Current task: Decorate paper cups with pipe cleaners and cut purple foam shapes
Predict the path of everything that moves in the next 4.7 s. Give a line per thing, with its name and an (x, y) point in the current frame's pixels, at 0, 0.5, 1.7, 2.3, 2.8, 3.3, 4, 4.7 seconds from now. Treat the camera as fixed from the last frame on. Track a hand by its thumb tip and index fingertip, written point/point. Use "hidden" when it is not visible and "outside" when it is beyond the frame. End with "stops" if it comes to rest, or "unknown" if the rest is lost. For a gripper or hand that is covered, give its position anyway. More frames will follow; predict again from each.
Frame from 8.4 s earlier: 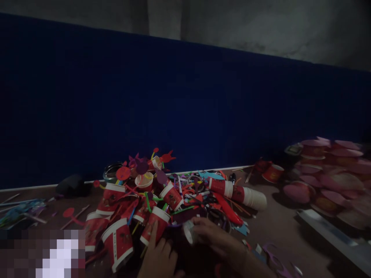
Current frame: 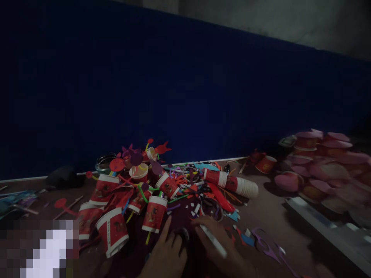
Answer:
white marker pen: (213, 240) (198, 244) hidden outside (187, 277) (214, 257) (209, 217) (194, 203)
left hand: (188, 256)/(182, 250) (181, 252)/(179, 244) (183, 242)/(182, 232) (183, 241)/(182, 232) (183, 246)/(182, 232) (184, 240)/(183, 231) (182, 239)/(182, 234) (182, 239)/(180, 235)
right hand: (201, 232)/(193, 224) (202, 254)/(184, 224) (179, 262)/(173, 264) (176, 261)/(172, 259) (183, 267)/(183, 269) (202, 254)/(195, 257) (199, 229)/(198, 229) (190, 213)/(192, 216)

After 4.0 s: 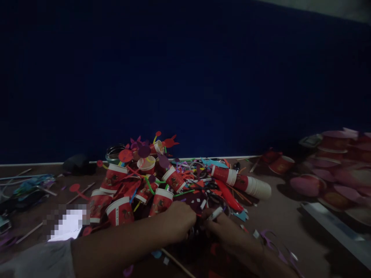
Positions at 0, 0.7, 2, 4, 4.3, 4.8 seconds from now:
small round clear container: (191, 232) (190, 232) (186, 231) (197, 196) (202, 229) (202, 232)
white marker pen: (216, 214) (201, 199) (193, 226) (208, 200) (215, 233) (231, 233)
dark purple foam sheet: hidden hidden hidden (180, 225) (180, 223) (185, 219)
left hand: (187, 232)/(187, 227) (187, 232)/(185, 228) (178, 239)/(178, 232) (179, 257)/(183, 251) (185, 257)/(186, 248) (201, 246)/(197, 218)
right hand: (205, 224)/(204, 225) (196, 208)/(198, 211) (194, 247)/(183, 219) (201, 204)/(199, 193) (214, 244)/(203, 224) (221, 236)/(211, 217)

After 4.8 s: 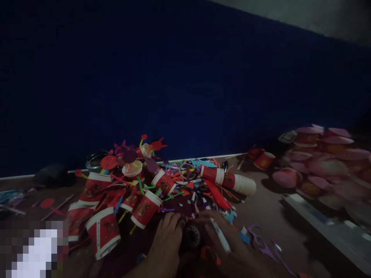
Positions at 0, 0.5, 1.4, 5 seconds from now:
small round clear container: (192, 236) (193, 236) (194, 238) (201, 235)
white marker pen: (219, 233) (212, 228) (199, 217) (206, 216)
left hand: (191, 250)/(188, 221) (196, 251)/(191, 228) (196, 250)/(192, 229) (202, 247)/(201, 228)
right hand: (210, 237)/(200, 219) (210, 240)/(197, 234) (197, 223)/(196, 230) (202, 223)/(204, 233)

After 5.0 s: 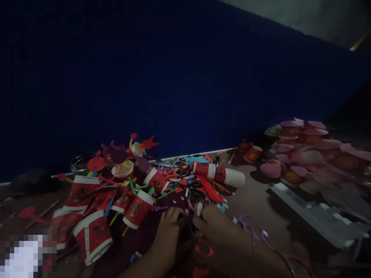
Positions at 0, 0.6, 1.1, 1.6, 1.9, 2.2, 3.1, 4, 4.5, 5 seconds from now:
small round clear container: (194, 229) (193, 227) (183, 208) (155, 225) (142, 241) (140, 237) (139, 231) (140, 229) (139, 226) (138, 225)
white marker pen: (199, 210) (208, 231) (205, 224) (202, 218) (200, 214) (192, 225) (178, 208) (185, 221) (182, 224) (181, 224)
dark purple foam sheet: (168, 218) (168, 218) (168, 218) (168, 218) (168, 225) (162, 235) (159, 234) (152, 235) stops
left hand: (196, 240)/(194, 222) (196, 239)/(194, 218) (185, 211)/(182, 207) (156, 231)/(156, 223) (140, 250)/(143, 233) (136, 242)/(142, 223) (133, 237)/(140, 224) (133, 236)/(140, 222) (131, 235)/(134, 221) (130, 235)/(132, 221)
right hand: (195, 218)/(197, 227) (200, 235)/(197, 240) unknown

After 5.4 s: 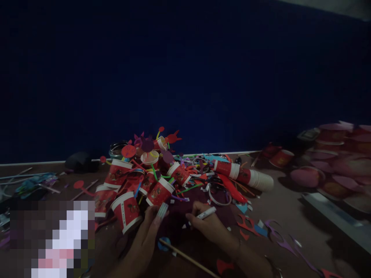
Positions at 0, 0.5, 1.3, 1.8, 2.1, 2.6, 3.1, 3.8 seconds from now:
right hand: (187, 215)/(194, 220) (188, 211)/(194, 216) (193, 215)/(198, 218) (196, 221)/(198, 220) (196, 222)/(197, 223) (198, 216)/(203, 217) (197, 220)/(201, 221) (195, 212)/(201, 216)

